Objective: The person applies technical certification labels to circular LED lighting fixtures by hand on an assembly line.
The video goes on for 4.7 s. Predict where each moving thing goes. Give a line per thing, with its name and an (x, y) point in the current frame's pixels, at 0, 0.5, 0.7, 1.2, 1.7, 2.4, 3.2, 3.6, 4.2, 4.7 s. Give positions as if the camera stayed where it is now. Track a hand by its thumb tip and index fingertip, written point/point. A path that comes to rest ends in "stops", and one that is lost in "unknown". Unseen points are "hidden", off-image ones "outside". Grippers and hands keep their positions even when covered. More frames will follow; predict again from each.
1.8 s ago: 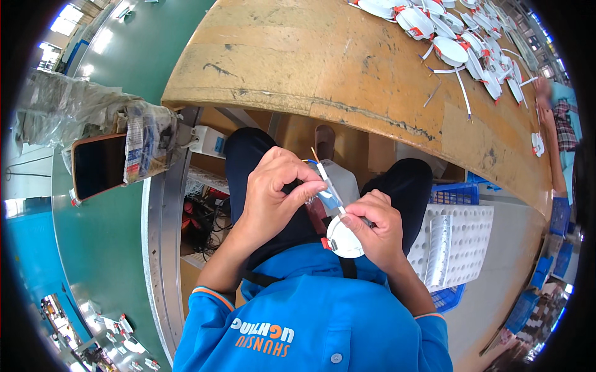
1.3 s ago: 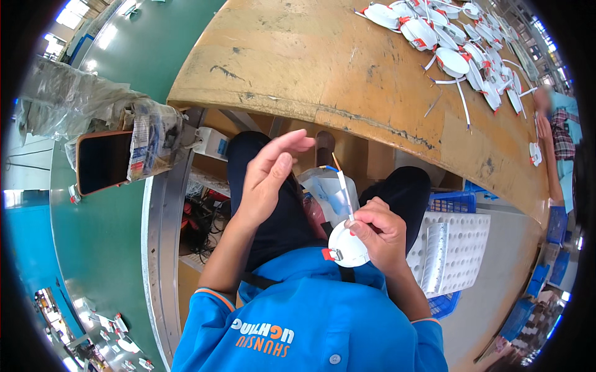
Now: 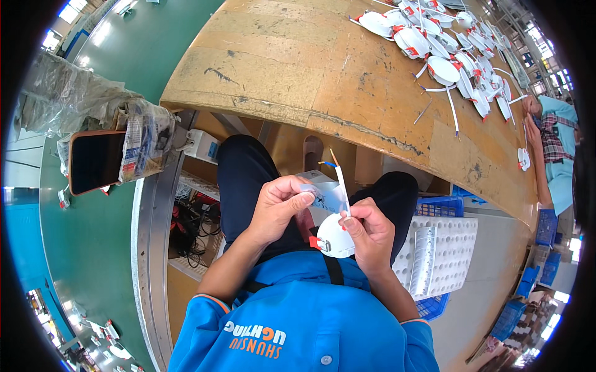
white round LED downlight with labeled cable: (337, 235) (335, 240) (337, 239) (341, 236) (339, 240) (338, 243) (339, 242) (338, 240) (338, 241) (340, 254)
left hand: (308, 195)/(309, 198) (309, 196)/(309, 195) (311, 192)/(315, 189) (313, 210)/(316, 192) (315, 207)/(310, 201) (313, 208)/(310, 205) (311, 205)/(306, 201) (308, 204)/(305, 200) (311, 202)/(308, 197) (278, 194)/(306, 166)

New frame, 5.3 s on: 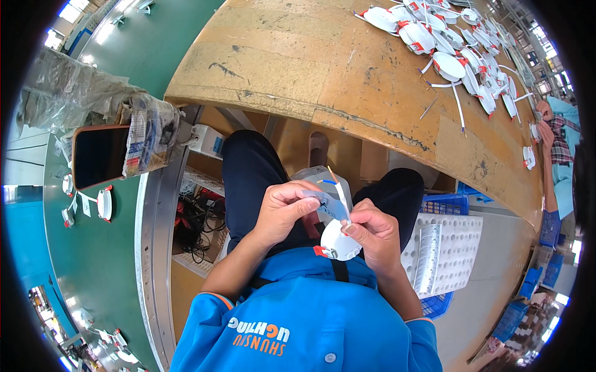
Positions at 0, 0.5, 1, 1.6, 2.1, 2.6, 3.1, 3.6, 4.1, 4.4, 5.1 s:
white round LED downlight with labeled cable: (341, 240) (345, 235) (344, 237) (340, 211) (260, 200) (272, 202) (302, 229) (304, 231) (307, 252) (312, 253) (312, 247)
left hand: (313, 203)/(318, 203) (307, 192)/(323, 184) (336, 205)/(340, 196) (338, 227)/(332, 189) (258, 208)/(270, 178) (268, 194)/(281, 171) (298, 214)/(315, 206) (301, 218)/(308, 210) (308, 241)/(316, 234) (319, 250)/(331, 244) (324, 235)/(326, 233)
right hand: (344, 230)/(344, 222) (350, 220)/(348, 213) (351, 219)/(346, 215) (365, 213)/(367, 200) (350, 206)/(341, 199) (325, 245)/(322, 219) (319, 240)/(327, 209) (350, 214)/(356, 208) (344, 220)/(348, 217) (355, 212)/(354, 206) (347, 226)/(350, 221)

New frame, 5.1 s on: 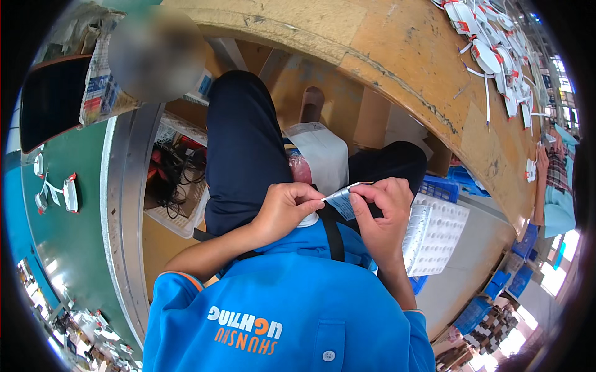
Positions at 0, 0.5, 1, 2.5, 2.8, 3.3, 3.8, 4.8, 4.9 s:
white round LED downlight with labeled cable: (307, 218) (307, 214) (304, 200) (302, 204) (302, 205) (303, 200) (303, 203) (298, 207) (298, 208)
left hand: (322, 204)/(323, 201) (320, 203)/(321, 197) (311, 199)/(311, 192) (315, 192)/(314, 188) (315, 192)/(315, 187) (315, 190)/(314, 187) (316, 190)/(316, 186) (312, 200)/(314, 193) (313, 201)/(313, 194)
right hand: (354, 199)/(358, 194) (360, 189)/(369, 187) (356, 184)/(361, 186) (343, 185)/(349, 185) (342, 186)/(348, 186) (339, 188)/(344, 188) (340, 191)/(345, 189) (338, 197)/(346, 194) (338, 199)/(345, 197)

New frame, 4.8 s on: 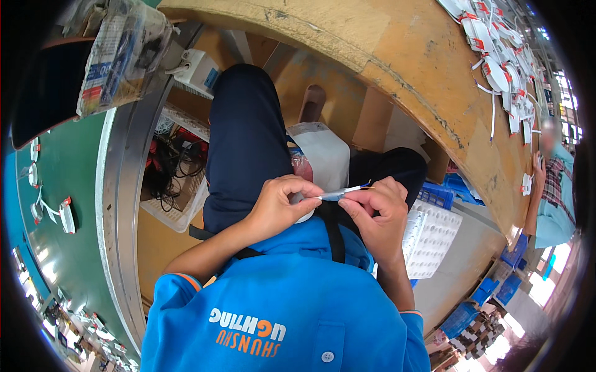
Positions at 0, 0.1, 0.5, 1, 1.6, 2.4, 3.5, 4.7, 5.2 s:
white round LED downlight with labeled cable: (303, 210) (303, 211) (307, 214) (306, 218) (304, 219) (305, 220) (302, 220) (401, 57) (399, 52)
left hand: (316, 203)/(318, 197) (317, 205)/(318, 197) (318, 208)/(319, 202) (316, 208)/(318, 190) (315, 209)/(323, 193) (318, 211)/(327, 192) (306, 203)/(314, 186) (399, 104)/(407, 84) (373, 81)/(410, 49)
right hand: (344, 203)/(352, 201) (345, 206)/(352, 204) (344, 208)/(349, 206) (346, 204)/(351, 205) (344, 199)/(349, 200) (342, 200)/(347, 198) (338, 200)/(337, 155) (347, 207)/(349, 177) (367, 186)/(360, 172)

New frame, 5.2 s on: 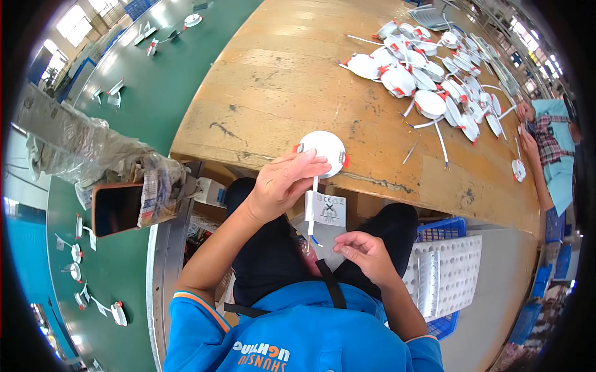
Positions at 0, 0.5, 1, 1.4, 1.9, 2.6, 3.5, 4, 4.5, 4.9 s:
white round LED downlight with labeled cable: (321, 153) (321, 153) (320, 155) (320, 156) (319, 155) (319, 155) (319, 153) (323, 150) (314, 142) (314, 143)
left hand: (314, 180)/(317, 155) (273, 182)/(276, 169) (318, 232)/(321, 242) (320, 234)/(324, 236) (314, 233)/(321, 234) (311, 230)/(320, 232) (311, 229)/(322, 225) (315, 223)/(324, 221) (310, 217)/(319, 216) (311, 215)/(320, 213)
right hand: (343, 251)/(337, 242) (356, 210)/(334, 221) (339, 205)/(326, 208) (341, 205)/(336, 204) (343, 202)/(343, 203) (336, 206)/(334, 206) (335, 208)/(335, 211) (341, 206)/(341, 209) (357, 199)/(358, 195) (330, 205)/(327, 201)

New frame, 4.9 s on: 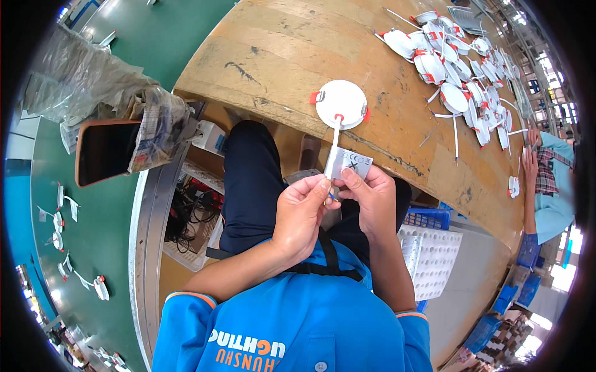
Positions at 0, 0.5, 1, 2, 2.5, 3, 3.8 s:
white round LED downlight with labeled cable: (341, 104) (342, 105) (348, 106) (366, 111) (381, 120) (380, 126) (369, 122)
left hand: (326, 179)/(334, 179) (328, 178)/(336, 175) (329, 178)/(338, 177) (344, 177)/(349, 174) (337, 169)/(344, 171) (375, 146)/(370, 167) (375, 147)/(370, 165)
right hand: (347, 172)/(342, 167) (353, 168)/(349, 163) (357, 171)/(352, 166) (364, 161)/(361, 155) (365, 160)/(362, 156) (370, 175)/(367, 173) (377, 177)/(374, 172)

